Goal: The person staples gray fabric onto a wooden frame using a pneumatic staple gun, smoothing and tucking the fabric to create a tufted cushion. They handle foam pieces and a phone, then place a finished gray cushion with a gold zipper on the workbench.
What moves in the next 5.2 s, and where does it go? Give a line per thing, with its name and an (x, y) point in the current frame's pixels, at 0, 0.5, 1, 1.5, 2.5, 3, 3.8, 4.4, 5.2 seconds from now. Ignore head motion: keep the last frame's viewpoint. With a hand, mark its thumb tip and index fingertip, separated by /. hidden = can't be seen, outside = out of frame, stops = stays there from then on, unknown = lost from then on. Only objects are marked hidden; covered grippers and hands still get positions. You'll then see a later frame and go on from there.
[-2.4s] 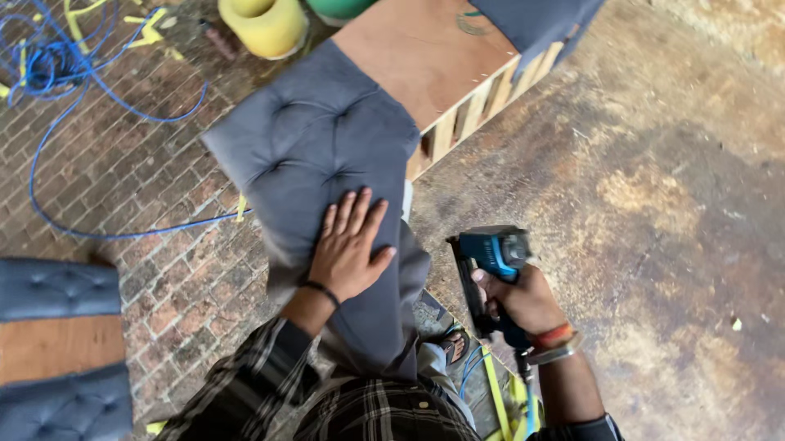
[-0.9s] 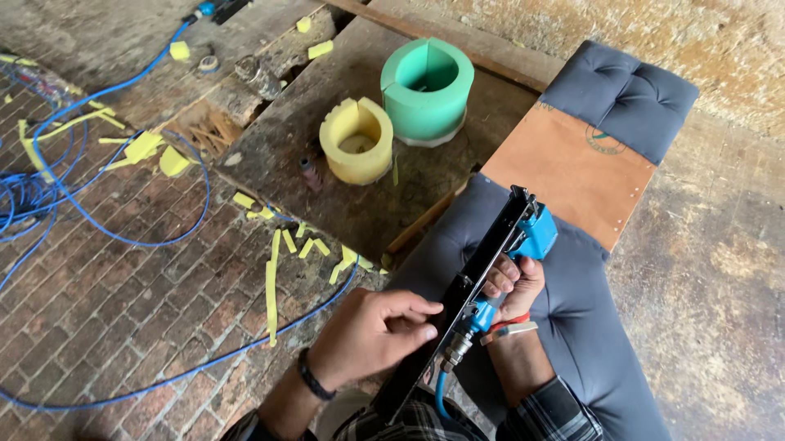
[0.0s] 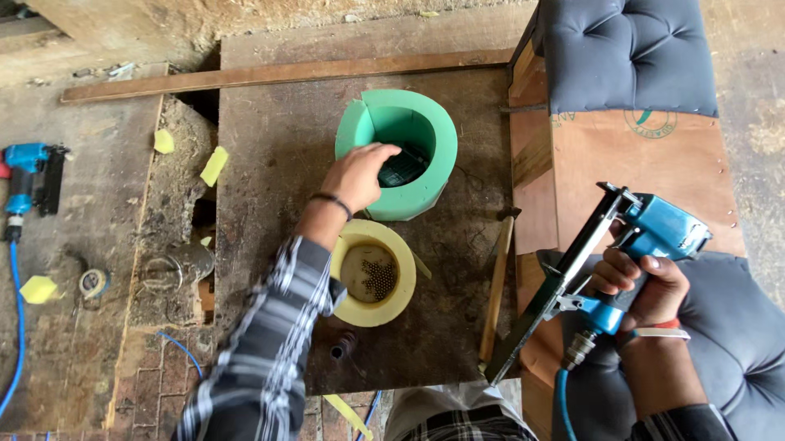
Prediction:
blue pneumatic staple gun: (626, 251) (631, 267) (628, 261) (629, 253) (627, 285) (619, 275) (608, 270) (614, 266) (575, 208)
black smartphone: (402, 165) (412, 182) (383, 253) (378, 271) (364, 272) stops
strip of staples: hidden hidden hidden hidden hidden hidden (478, 197) (568, 251) hidden
left hand: (374, 173)/(396, 150) (384, 194)/(417, 164) (356, 278)/(376, 217) (371, 301)/(374, 242) (397, 152)/(399, 160) (390, 156)/(391, 162) (472, 187)/(476, 183) (562, 242)/(561, 235) (421, 283)/(430, 280)
right hand: (652, 262)/(618, 236) (654, 284)/(622, 259) (651, 273)/(619, 255) (647, 267)/(617, 246) (649, 300)/(613, 278) (636, 290)/(597, 265) (624, 283)/(590, 258) (636, 282)/(605, 245) (599, 221)/(579, 197)

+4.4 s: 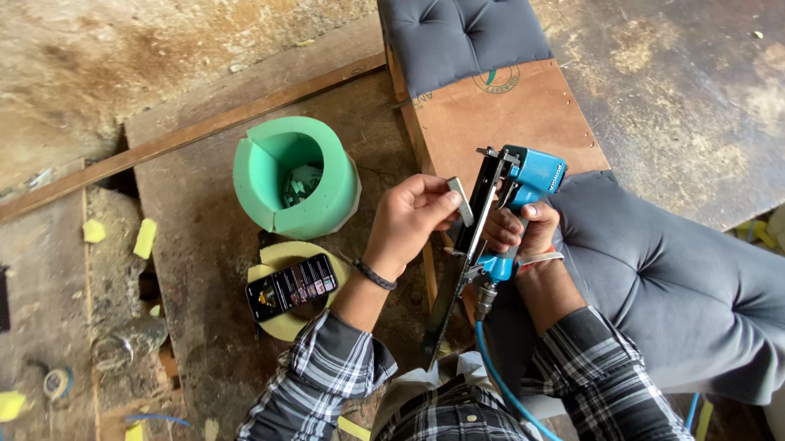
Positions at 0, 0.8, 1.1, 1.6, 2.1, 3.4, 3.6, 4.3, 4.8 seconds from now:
blue pneumatic staple gun: (512, 202) (469, 164) (483, 159) (447, 175) (450, 173) (465, 176) (461, 174) (474, 175) (493, 182)
yellow foam container: (298, 294) (298, 294) (298, 294) (298, 294) (298, 294) (298, 294) (298, 294) (243, 271) (241, 275)
blue-handled pincers: (178, 254) (178, 254) (178, 254) (178, 254) (226, 307) (210, 317) (201, 311) (207, 334) (211, 351)
left hand: (452, 194)/(452, 190) (357, 274)/(369, 269) (390, 247)/(409, 234) (406, 188)/(442, 210) (259, 302)/(260, 298) (244, 345)/(208, 348) (238, 328)/(209, 326) (240, 266)/(232, 263) (222, 265)/(216, 245)
right hand: (532, 210)/(499, 187) (492, 168)/(469, 153) (501, 156)/(486, 158) (462, 174)/(440, 171) (467, 174)/(443, 168) (487, 178)/(461, 170) (483, 176)/(457, 171) (497, 178)/(471, 170) (516, 185)/(489, 179)

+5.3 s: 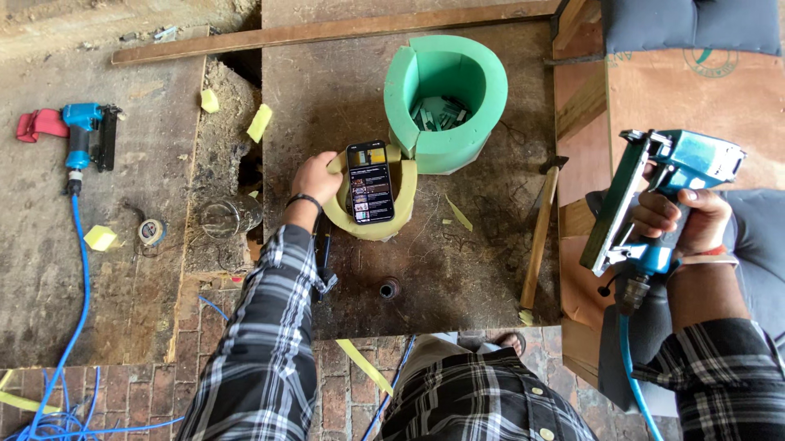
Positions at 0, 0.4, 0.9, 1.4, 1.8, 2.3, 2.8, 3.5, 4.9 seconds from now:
blue pneumatic staple gun: (665, 190) (643, 179) outside outside outside outside outside outside outside
left hand: (339, 171)/(334, 151) (343, 176)/(327, 152) (579, 295)/(577, 259) (752, 370)/(753, 301) outside outside/(745, 264) outside/(744, 287) (740, 356)/(741, 342) outside
right hand: (689, 198)/(656, 184) (670, 187)/(632, 172) outside outside outside outside (774, 209)/(773, 187) (740, 288)/(726, 236) outside

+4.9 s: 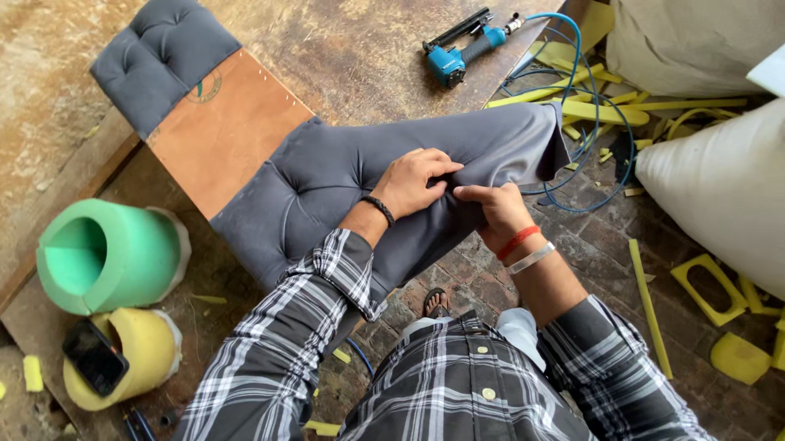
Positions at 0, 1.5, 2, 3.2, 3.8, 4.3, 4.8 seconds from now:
left hand: (445, 182)/(459, 166) (462, 211)/(463, 206) (457, 189)/(447, 142) (463, 215)/(473, 207) (458, 189)/(445, 144) (447, 209)/(427, 141) (445, 207)/(426, 140)
right hand: (458, 191)/(457, 186) (473, 223)/(476, 218) (454, 211)/(454, 212) (467, 223)/(471, 218) (459, 220)/(461, 222) (437, 203)/(442, 217) (505, 133)/(509, 133)

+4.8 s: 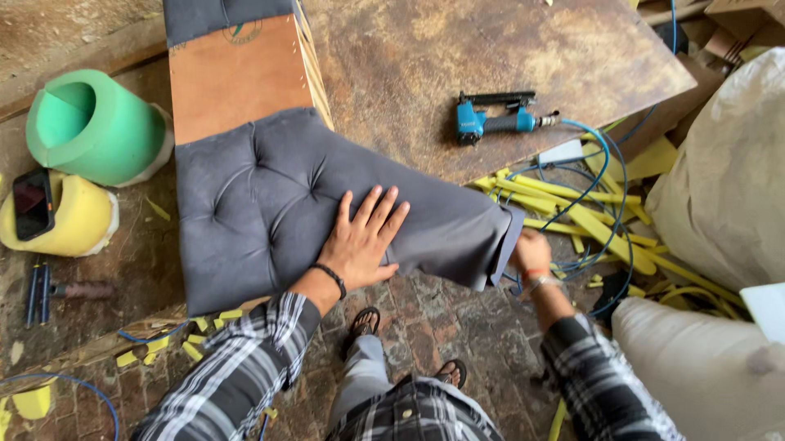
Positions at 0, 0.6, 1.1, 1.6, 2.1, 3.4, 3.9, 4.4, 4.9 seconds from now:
blue pneumatic staple gun: (491, 116) (484, 121) (517, 301) (416, 306) (413, 303) (392, 304) (391, 352) (367, 335) (401, 346)
left hand: (394, 268)/(405, 203) (388, 269)/(397, 202) (391, 262)/(400, 196) (395, 258)/(404, 192) (399, 257)/(409, 193) (358, 281)/(392, 259) (357, 285)/(397, 264) (349, 271)/(396, 260) (339, 280)/(391, 263)
right hand: (495, 228)/(501, 230) (485, 150)/(490, 107) (501, 316)/(500, 311) (417, 316)/(419, 289) (409, 313)/(416, 296) (382, 268)/(399, 268) (380, 328)/(389, 325) (357, 334)/(368, 317) (415, 323)/(408, 324)

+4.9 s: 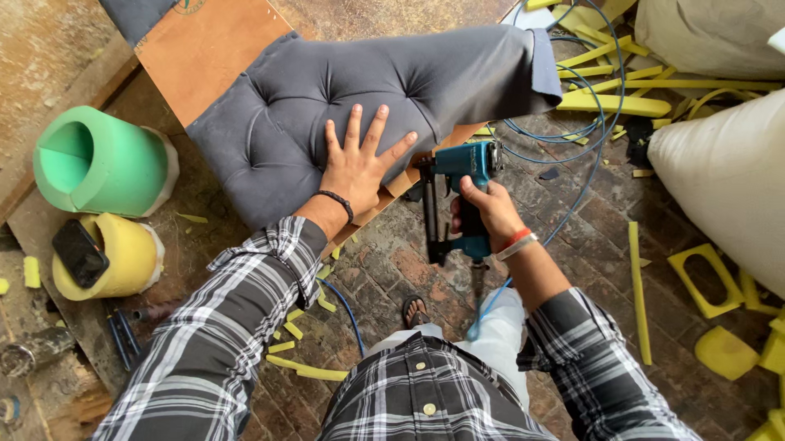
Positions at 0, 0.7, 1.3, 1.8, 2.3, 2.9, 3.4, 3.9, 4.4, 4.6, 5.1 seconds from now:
blue pneumatic staple gun: (460, 186) (461, 192) (449, 182) (404, 226) (433, 221) (426, 219) (577, 214) (574, 106) outside outside outside
wooden frame with gray tufted fabric: (264, 104) (264, 104) (264, 104) (264, 104) (264, 104) (264, 104) (264, 104) (264, 104) (264, 104) (264, 104) (250, 44)
left hand: (374, 182)/(416, 134) (378, 175)/(414, 134) (395, 167)/(425, 127) (385, 154)/(412, 122) (389, 153)/(418, 122) (386, 139)/(388, 102) (454, 124)/(419, 71) (456, 127)/(426, 70) (469, 56)/(473, 16) outside (157, 5)/outside
right hand: (463, 178)/(456, 189) (448, 215)/(446, 185) (456, 203)/(454, 168) (419, 248)/(404, 208) (420, 230)/(430, 218) (424, 218)/(424, 231) (563, 215)/(573, 227) (558, 116)/(561, 116) (482, 9)/outside outside (401, 15)/outside

